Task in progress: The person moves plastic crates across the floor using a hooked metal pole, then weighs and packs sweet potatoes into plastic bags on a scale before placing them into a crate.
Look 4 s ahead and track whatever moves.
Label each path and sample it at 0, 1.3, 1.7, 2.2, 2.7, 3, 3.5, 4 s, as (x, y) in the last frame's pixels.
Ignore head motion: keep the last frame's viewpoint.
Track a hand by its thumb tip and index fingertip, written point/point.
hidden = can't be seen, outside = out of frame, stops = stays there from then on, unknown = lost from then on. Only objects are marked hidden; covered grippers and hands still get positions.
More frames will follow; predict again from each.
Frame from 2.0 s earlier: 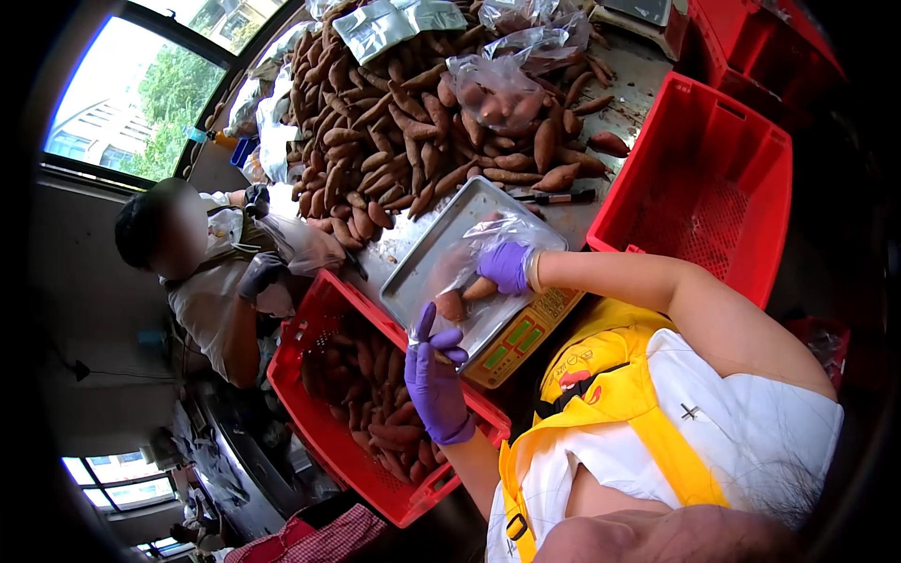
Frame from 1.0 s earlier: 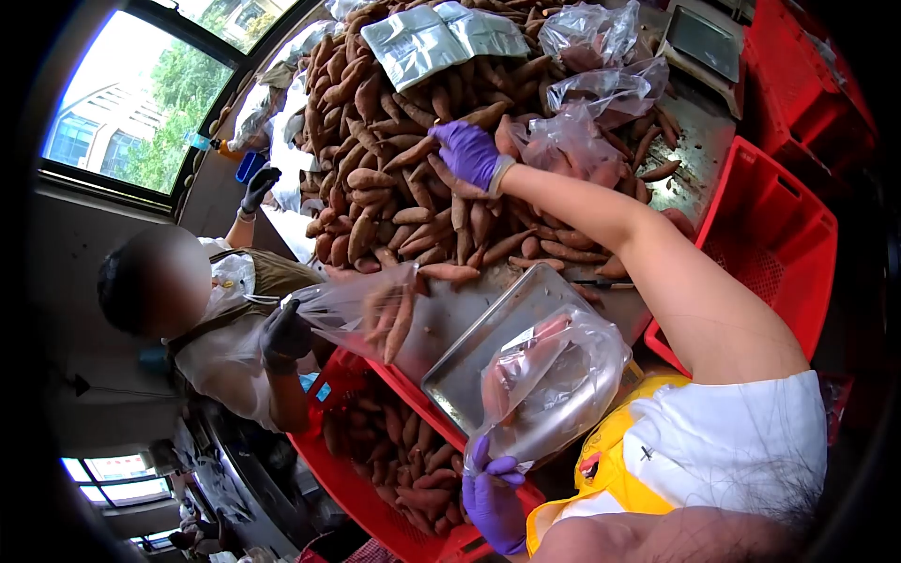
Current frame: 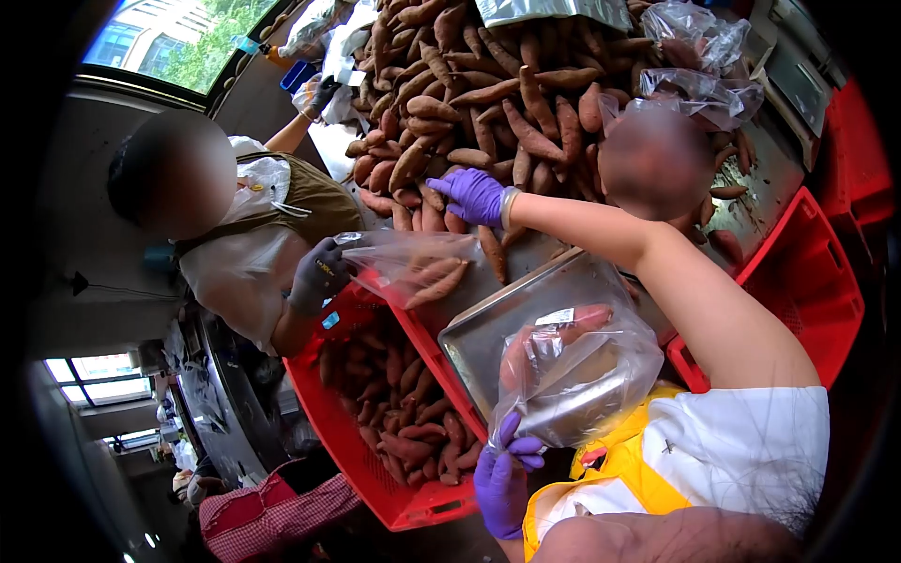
clear plastic bag of sweet potatoes: (570, 363) (527, 441) (526, 424) (552, 463) (580, 421) (588, 472) (591, 442) (579, 446)
reddish sweet potato: (456, 214) (451, 413) (544, 410) (553, 473) (575, 429) (581, 436) (591, 448) hidden
left hand: (502, 458)/(510, 424) (420, 448)/(448, 404) (452, 473)/(462, 443) (474, 495)/(436, 469) (499, 474)/(512, 459) (542, 464)/(555, 441) (527, 461)/(519, 430) (539, 433)/(537, 415)
right hand: (447, 205)/(431, 185) (475, 445)/(430, 419) (554, 398)/(538, 384) (642, 464)/(666, 465) (647, 391)/(653, 374) (604, 458)/(589, 434) (655, 395)/(649, 378) (564, 440)/(553, 438)

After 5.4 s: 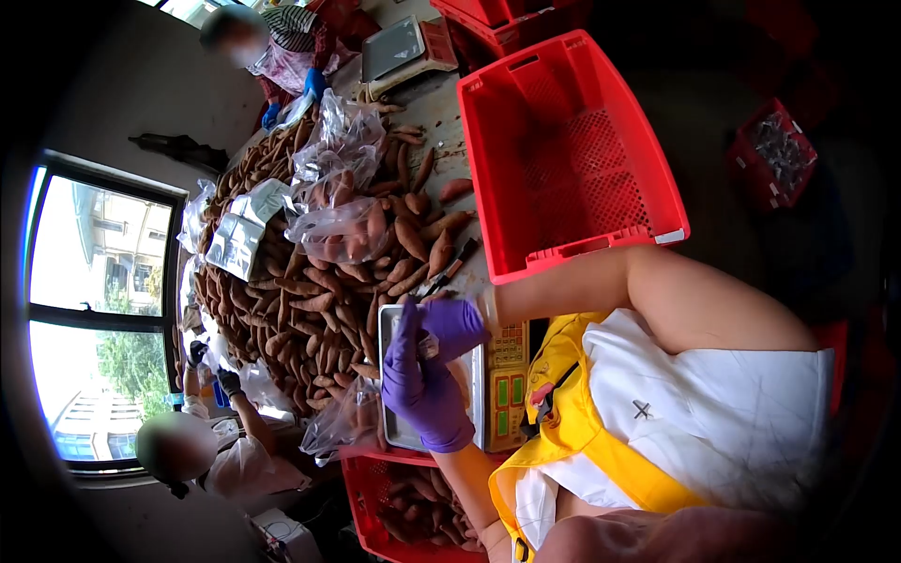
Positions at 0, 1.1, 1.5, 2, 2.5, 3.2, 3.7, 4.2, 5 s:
clear plastic bag of sweet potatoes: (342, 232) (322, 237) (328, 298) (395, 388) (394, 403) (406, 411) (415, 391) (400, 404) (403, 404)
small brown sweet potato: hidden hidden hidden hidden hidden (427, 390) (401, 360) (312, 342) hidden
left hand: (421, 346)/(396, 319) (436, 415)/(429, 404) (422, 442)/(409, 432) (406, 439)/(398, 436) (401, 444)/(365, 470) (406, 446)/(403, 438) (407, 443)/(390, 429) (392, 467)/(373, 477) (409, 468)/(407, 438)
right hand: (430, 366)/(411, 349) (320, 245)/(301, 201) (271, 278)/(269, 284) (377, 366)/(368, 363) (400, 368)/(372, 357) (402, 380)/(372, 386) (399, 379)/(404, 379) (308, 328)/(308, 348) (446, 338)/(410, 328)

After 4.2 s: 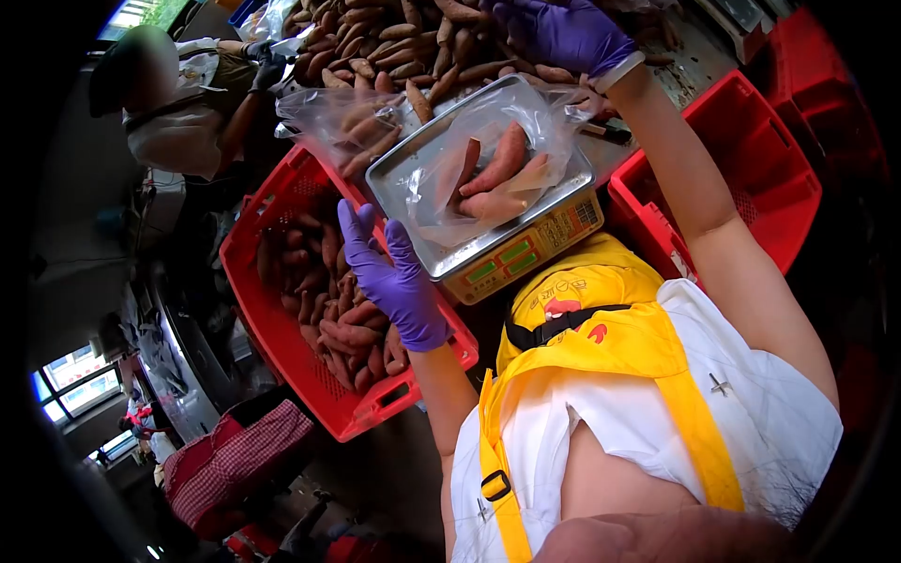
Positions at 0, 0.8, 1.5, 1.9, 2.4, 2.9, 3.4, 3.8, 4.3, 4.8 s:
clear plastic bag of sweet potatoes: (490, 169) (520, 177) (550, 204) (508, 183) (533, 191) (518, 194) (723, 153) (703, 235) (698, 245) hidden
left hand: (397, 219)/(349, 205) (427, 244)/(452, 207) (506, 174)/(487, 131) (438, 207)/(440, 196) (469, 179)/(459, 146) (425, 191)/(428, 174) (477, 216)/(454, 173) (516, 195)/(514, 174) (679, 223)/(680, 210) (599, 207)/(604, 190)
right hand: (532, 4)/(494, 15) (588, 175)/(581, 130) (480, 166)/(450, 151) (554, 187)/(559, 180) (497, 161)/(469, 130) (534, 205)/(537, 182) (715, 137)/(713, 138) (714, 212)/(710, 217) (708, 239)/(705, 242) (693, 201)/(687, 199)

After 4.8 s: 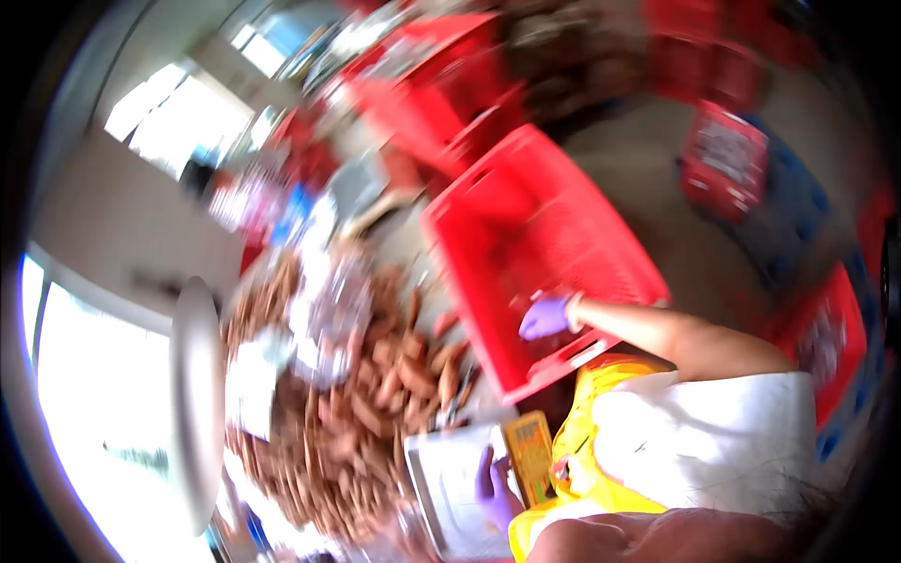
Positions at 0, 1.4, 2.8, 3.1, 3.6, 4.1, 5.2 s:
clear plastic bag of sweet potatoes: (327, 345) (368, 533) (450, 519) (458, 523) (452, 515) stops
plump reddish sweet potato: hidden hidden hidden hidden (448, 481) (394, 454) hidden
left hand: (496, 468)/(489, 453) (389, 535)/(369, 555) (470, 562)/(460, 554) outside/(464, 557) outside/(434, 555) outside (493, 542)/(488, 542)
right hand: (528, 336)/(528, 336) (292, 499)/(309, 508) (430, 493)/(410, 490) (491, 532)/(481, 537) (454, 473)/(444, 474) (398, 447)/(392, 458) (443, 508)/(439, 513)

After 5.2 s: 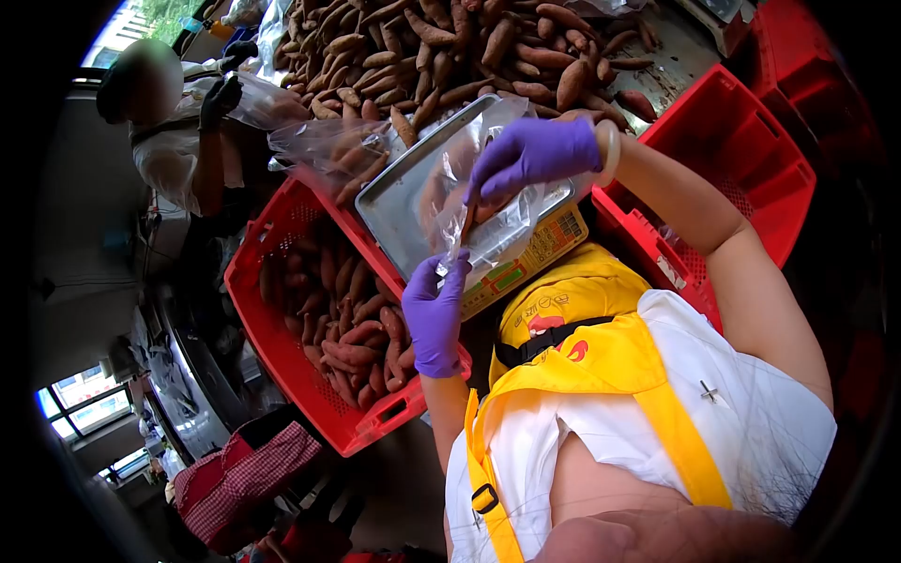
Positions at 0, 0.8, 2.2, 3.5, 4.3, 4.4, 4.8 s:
clear plastic bag of sweet potatoes: (481, 200) (473, 198) (468, 225) (480, 222) (707, 228) (695, 250) (689, 257)
left hand: (458, 264)/(447, 255) (389, 279)/(376, 270) (424, 196)/(419, 184) (378, 243)/(375, 226) (443, 238)/(442, 213) (452, 235)/(451, 209) (483, 241)/(483, 220)
right hand: (496, 175)/(476, 174) (568, 39)/(543, 31) (448, 166)/(436, 170) (498, 238)/(503, 230) (711, 215)/(721, 207) (702, 230)/(711, 220) (686, 208)/(687, 202)

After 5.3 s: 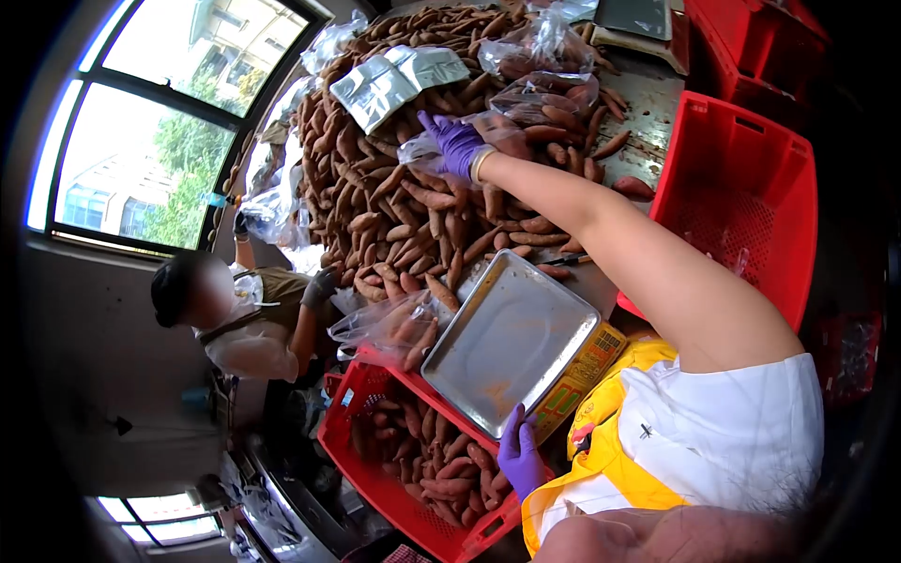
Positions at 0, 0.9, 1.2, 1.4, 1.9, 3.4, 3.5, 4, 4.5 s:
clear plastic bag of sweet potatoes: (465, 148) (513, 370) (495, 365) (497, 366) (493, 375) (502, 388) (498, 395) (468, 405) (461, 422)
tapered orange-brown sweet potato: hidden hidden hidden hidden hidden (528, 350) (505, 355) (493, 366) (478, 464)
left hand: (527, 427)/(518, 410) (469, 353)/(461, 347) (466, 408)/(462, 407) (497, 425)/(487, 423) (486, 453)/(441, 442) (442, 465)/(443, 426) (440, 469)/(441, 428) (437, 457)/(430, 433) (446, 468)/(452, 443)
right hand: (430, 169)/(429, 131) (443, 355)/(441, 354) (484, 347)/(474, 347) (526, 341)/(506, 332) (567, 322)/(552, 288) (536, 352)/(532, 349) (515, 376)/(509, 372) (505, 374)/(495, 350) (479, 428)/(449, 410)

